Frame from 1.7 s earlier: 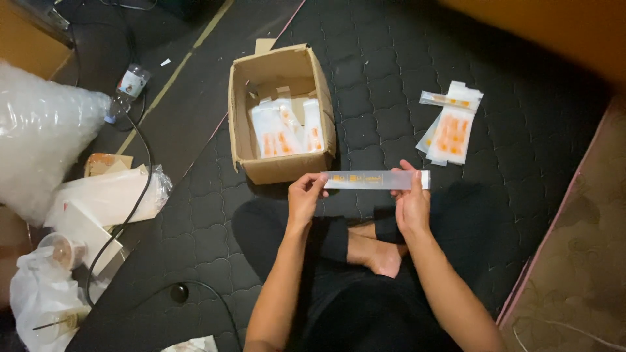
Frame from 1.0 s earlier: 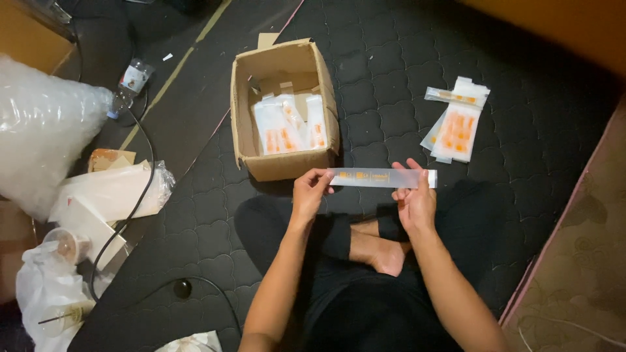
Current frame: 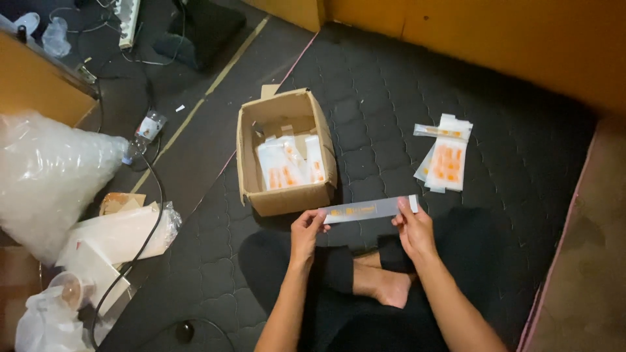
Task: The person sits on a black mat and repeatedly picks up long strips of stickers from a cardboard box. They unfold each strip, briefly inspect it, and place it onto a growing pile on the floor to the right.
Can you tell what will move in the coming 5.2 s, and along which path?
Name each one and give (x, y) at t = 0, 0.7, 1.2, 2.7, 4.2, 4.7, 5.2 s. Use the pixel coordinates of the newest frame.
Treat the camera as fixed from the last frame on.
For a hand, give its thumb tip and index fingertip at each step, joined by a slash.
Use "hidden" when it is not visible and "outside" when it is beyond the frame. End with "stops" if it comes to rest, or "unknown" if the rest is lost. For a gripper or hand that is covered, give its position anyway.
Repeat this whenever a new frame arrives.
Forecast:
translucent strip with orange print: (369, 209) (375, 258) (373, 248) (352, 186) (365, 184) (379, 189) (407, 167)
narrow clear packet with orange print: (441, 133) (441, 133) (441, 133) (441, 133) (441, 133) (437, 137) (454, 124)
left hand: (324, 213)/(325, 213) (372, 261)/(375, 259) (378, 207)/(390, 211) (339, 146)/(353, 141) (363, 164)/(371, 162) (378, 171)/(382, 173) (409, 154)/(413, 157)
right hand: (402, 202)/(400, 198) (374, 250)/(371, 256) (378, 219)/(372, 218) (364, 237)/(358, 238) (413, 193)/(413, 188) (435, 144)/(431, 137) (443, 139)/(447, 128)

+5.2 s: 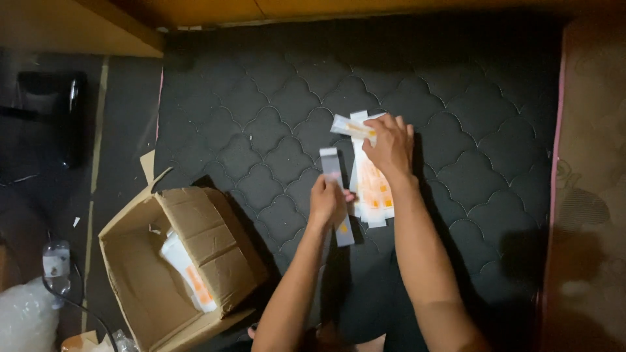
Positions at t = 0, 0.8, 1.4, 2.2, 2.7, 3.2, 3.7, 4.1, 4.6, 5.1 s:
translucent strip with orange print: (337, 198) (380, 171) (383, 171) (368, 186) (358, 198) hidden hidden hidden hidden hidden
translucent strip with orange print: hidden hidden hidden hidden hidden hidden (230, 215) (195, 224) (201, 310) outside
narrow clear packet with orange print: (366, 131) (385, 133) (385, 136) (372, 132) (370, 139) stops
left hand: (334, 179)/(343, 175) (364, 164)/(346, 157) (365, 158)/(347, 147) (388, 179)/(378, 162) (184, 291)/(185, 281) (155, 284)/(155, 274) (145, 299)/(144, 281) (149, 291)/(143, 282) (166, 317)/(169, 313) outside
right hand: (367, 141)/(367, 125) (384, 143)/(389, 134) (385, 150)/(391, 143) (376, 142)/(374, 124) (288, 221)/(285, 216) (208, 241)/(203, 237) (222, 218)/(231, 209) (189, 228)/(193, 224) (207, 311)/(203, 291) outside

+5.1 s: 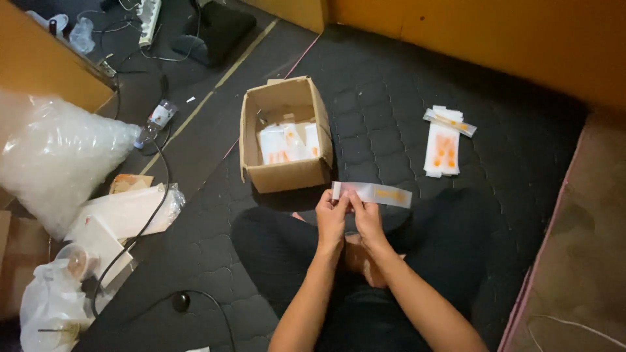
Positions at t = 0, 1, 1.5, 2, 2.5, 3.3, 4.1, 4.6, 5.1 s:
translucent strip with orange print: (372, 195) (368, 193) (367, 179) (364, 178) (364, 177) (374, 199) (357, 188) stops
left hand: (345, 190)/(342, 191) (329, 190)/(329, 195) (330, 177)/(331, 181) (327, 172)/(330, 176) (326, 173)/(329, 177) (363, 173)/(366, 163) (351, 135)/(362, 140) (356, 135)/(369, 142) (357, 135)/(371, 143)
right hand: (349, 193)/(345, 197) (409, 185)/(409, 184) (404, 173)/(400, 183) (402, 179)/(399, 184) (403, 175)/(397, 179) (378, 175)/(368, 176) (364, 218)/(356, 217) stops

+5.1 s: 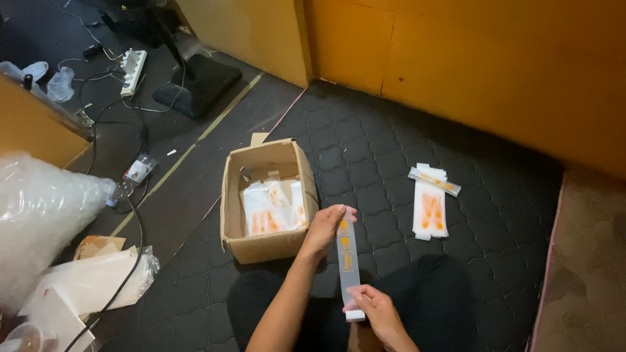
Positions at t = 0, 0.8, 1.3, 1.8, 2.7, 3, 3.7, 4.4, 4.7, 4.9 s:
translucent strip with orange print: (348, 262) (350, 263) (365, 254) (354, 268) (364, 258) (365, 258) (364, 257) (365, 275) (351, 294) (346, 277)
left hand: (341, 206)/(356, 213) (340, 207)/(354, 213) (315, 243)/(318, 243) (333, 270)/(335, 269) (316, 261)/(320, 261) (316, 261)/(321, 262) (316, 263)/(321, 262) (350, 305)/(358, 274) (346, 257)/(362, 262) (337, 240)/(354, 241)
right hand: (357, 295)/(347, 292) (359, 295)/(349, 294) (407, 255)/(403, 252) (347, 268)/(338, 268) (393, 251)/(385, 249) (394, 252)/(386, 248) (393, 252)/(385, 249) (370, 256)/(358, 259) (348, 271)/(340, 278) (345, 270)/(335, 276)

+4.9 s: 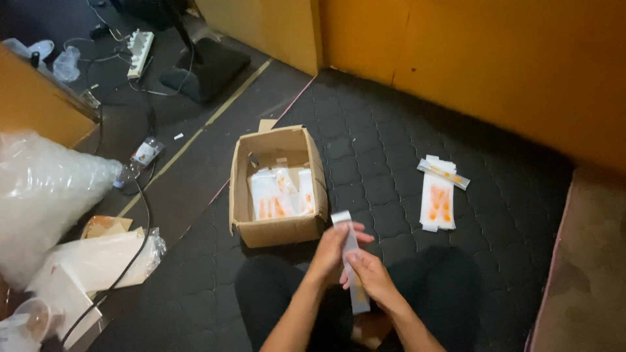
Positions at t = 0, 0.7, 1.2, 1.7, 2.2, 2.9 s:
translucent strip with orange print: (351, 262) (347, 228) (350, 224) (349, 225) (356, 245) (372, 256)
left hand: (344, 226)/(361, 227) (340, 184)/(351, 180) (348, 179)/(363, 179) (348, 180)/(362, 179) (353, 207)/(364, 208) (364, 217)/(371, 221)
right hand: (350, 255)/(340, 261) (357, 267)/(345, 270) (355, 272)/(343, 277) (355, 273)/(345, 278) (358, 278)/(360, 287) (382, 222)/(362, 229)

